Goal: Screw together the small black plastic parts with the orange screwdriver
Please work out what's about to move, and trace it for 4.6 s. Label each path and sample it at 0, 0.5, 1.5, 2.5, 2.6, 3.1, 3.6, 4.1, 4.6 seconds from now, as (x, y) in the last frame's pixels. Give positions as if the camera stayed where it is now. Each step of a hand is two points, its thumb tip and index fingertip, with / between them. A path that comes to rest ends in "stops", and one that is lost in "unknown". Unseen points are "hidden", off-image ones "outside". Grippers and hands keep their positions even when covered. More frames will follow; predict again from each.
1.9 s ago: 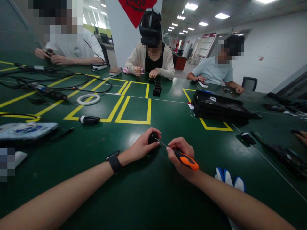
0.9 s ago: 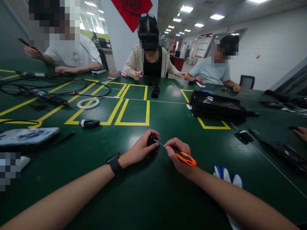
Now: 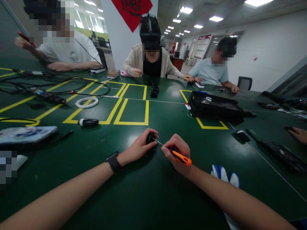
orange and black screwdriver: (173, 152) (175, 152) (175, 152) (163, 138) stops
small black plastic part: (150, 138) (151, 139) (151, 138) (140, 131) stops
left hand: (157, 143)/(159, 134) (157, 144)/(159, 134) (157, 143)/(160, 133) (148, 130)/(149, 128) (148, 130)/(148, 128) (150, 132)/(149, 132) (151, 133)/(152, 129) (149, 132)/(150, 126) (148, 134)/(149, 126)
right hand: (165, 150)/(165, 148) (167, 148)/(168, 148) (168, 149)/(165, 147) (165, 141)/(166, 139) (165, 143)/(164, 138) stops

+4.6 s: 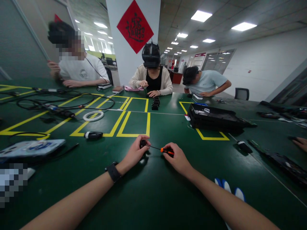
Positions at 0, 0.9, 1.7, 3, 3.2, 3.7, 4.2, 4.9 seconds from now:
left hand: (149, 146)/(150, 138) (150, 144)/(150, 141) (149, 141)/(150, 142) (149, 149)/(152, 147) (150, 149)/(152, 149) (149, 143)/(151, 148) (150, 147)/(149, 145) (150, 148)/(147, 146)

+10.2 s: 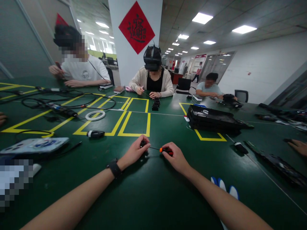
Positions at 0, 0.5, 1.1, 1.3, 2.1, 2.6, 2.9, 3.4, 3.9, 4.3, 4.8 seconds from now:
orange and black screwdriver: (162, 150) (161, 149) (161, 149) (161, 149) (167, 148) (169, 152) (168, 153) (170, 154) (168, 162) stops
small black plastic part: (143, 145) (143, 144) (142, 144) (142, 144) (145, 148) (145, 150) (145, 152) stops
left hand: (150, 144)/(149, 143) (149, 144)/(148, 143) (148, 143)/(148, 142) (148, 143)/(148, 142) (151, 144)/(150, 143) (151, 145)/(150, 147) stops
right hand: (164, 152)/(162, 149) (164, 152)/(162, 149) (163, 152)/(161, 149) (163, 151)/(160, 151) (169, 147)/(169, 146) (169, 155)/(169, 154) (169, 155)/(167, 151) (169, 154)/(165, 155) (164, 165)/(161, 162) (165, 168)/(162, 168) (164, 165)/(161, 164)

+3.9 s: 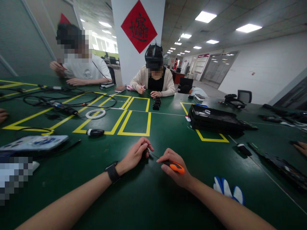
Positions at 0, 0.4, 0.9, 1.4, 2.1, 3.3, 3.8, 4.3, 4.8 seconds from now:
orange and black screwdriver: (167, 163) (168, 165) (169, 164) (167, 163) (168, 158) (166, 154) (163, 153) stops
small black plastic part: (145, 153) (145, 154) (146, 154) (146, 153) (145, 153) (142, 147) stops
left hand: (148, 144)/(151, 146) (149, 144)/(150, 149) (149, 144)/(150, 147) (149, 143)/(151, 146) (148, 143)/(150, 146) (149, 143)/(150, 142) (150, 144)/(149, 143) (150, 145)/(150, 144) (152, 148)/(150, 143)
right hand: (164, 166)/(160, 163) (164, 169)/(161, 169) (164, 166)/(160, 165) (163, 166)/(162, 163) (166, 161)/(164, 158) (167, 155)/(164, 151) (164, 156)/(163, 150) (163, 158)/(162, 154) (162, 158)/(161, 154)

